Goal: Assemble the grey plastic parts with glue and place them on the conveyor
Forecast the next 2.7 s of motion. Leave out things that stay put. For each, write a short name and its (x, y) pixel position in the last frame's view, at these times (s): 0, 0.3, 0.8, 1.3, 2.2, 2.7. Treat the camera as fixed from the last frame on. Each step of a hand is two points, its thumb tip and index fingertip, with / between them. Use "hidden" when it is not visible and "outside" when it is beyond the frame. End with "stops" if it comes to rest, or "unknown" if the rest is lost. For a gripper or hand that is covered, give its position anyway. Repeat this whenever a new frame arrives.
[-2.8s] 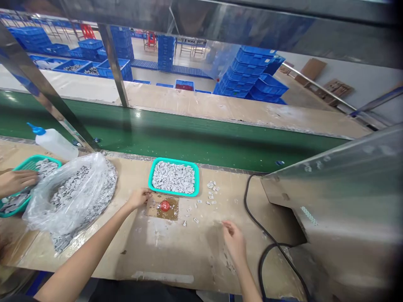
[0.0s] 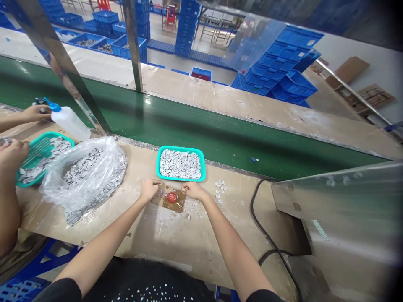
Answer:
stained cardboard pad with red cap: (170, 199) (172, 197) (170, 198) (168, 199) (159, 209) (150, 208)
left hand: (162, 181)/(162, 183) (165, 179)/(163, 180) (162, 183)/(161, 185) (159, 187)/(162, 186) (144, 210)/(146, 207) (134, 214)/(136, 210)
right hand: (179, 189)/(181, 189) (183, 189)/(185, 191) (265, 202)/(250, 195) (251, 233)/(248, 239) (218, 243)/(233, 234) (218, 242)/(237, 235)

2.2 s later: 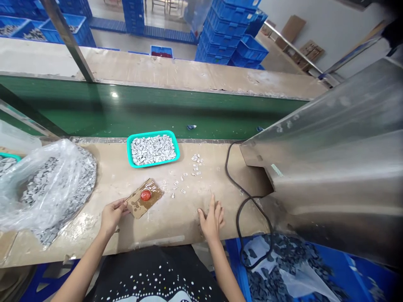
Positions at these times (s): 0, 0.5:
stained cardboard pad with red cap: (144, 198) (135, 200)
left hand: (127, 203)/(129, 199) (117, 210)/(119, 206)

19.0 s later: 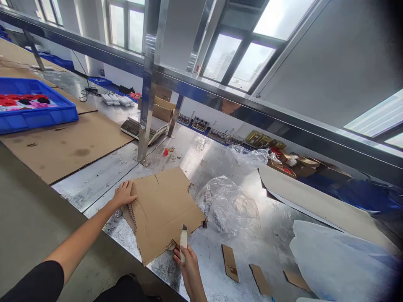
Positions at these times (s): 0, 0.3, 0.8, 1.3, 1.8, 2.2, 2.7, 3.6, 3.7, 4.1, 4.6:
large torn cardboard sheet: (165, 211) (165, 221) (178, 234) (170, 230) (174, 230) (176, 229) (177, 228) (179, 222) (181, 221) (186, 241) (184, 243)
knife with white wrapped handle: (183, 241) (179, 240) (173, 239) (178, 250) (171, 239) (173, 237) (174, 237) (156, 233) (155, 233) (155, 246) (161, 239)
left hand: (137, 194)/(134, 183) (127, 223)/(124, 225) (144, 208)/(141, 201) (153, 211)/(153, 206) (152, 212)/(150, 207) (154, 210)/(153, 204) (158, 212)/(156, 205) (146, 200)/(145, 200) (144, 202)/(143, 202) (145, 209)/(144, 210) (152, 213)/(151, 214)

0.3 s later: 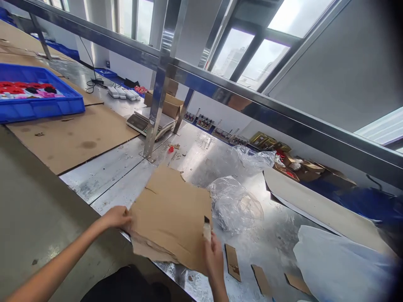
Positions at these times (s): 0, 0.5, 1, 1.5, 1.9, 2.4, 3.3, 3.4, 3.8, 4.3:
large torn cardboard sheet: (171, 218) (184, 232) (176, 227) (180, 228) (182, 227) (184, 227) (186, 221) (189, 220) (193, 241) (190, 242)
knife with white wrapped handle: (186, 238) (179, 237) (185, 248) (178, 237) (180, 235) (181, 236) (165, 231) (164, 231) (165, 243) (169, 236)
left hand: (134, 218)/(130, 219) (150, 204)/(147, 196) (160, 208)/(159, 202) (159, 209)/(157, 203) (161, 207)/(159, 201) (165, 209)/(163, 202) (155, 197)/(153, 197) (152, 198)/(151, 198) (152, 206)/(151, 206) (159, 210)/(157, 210)

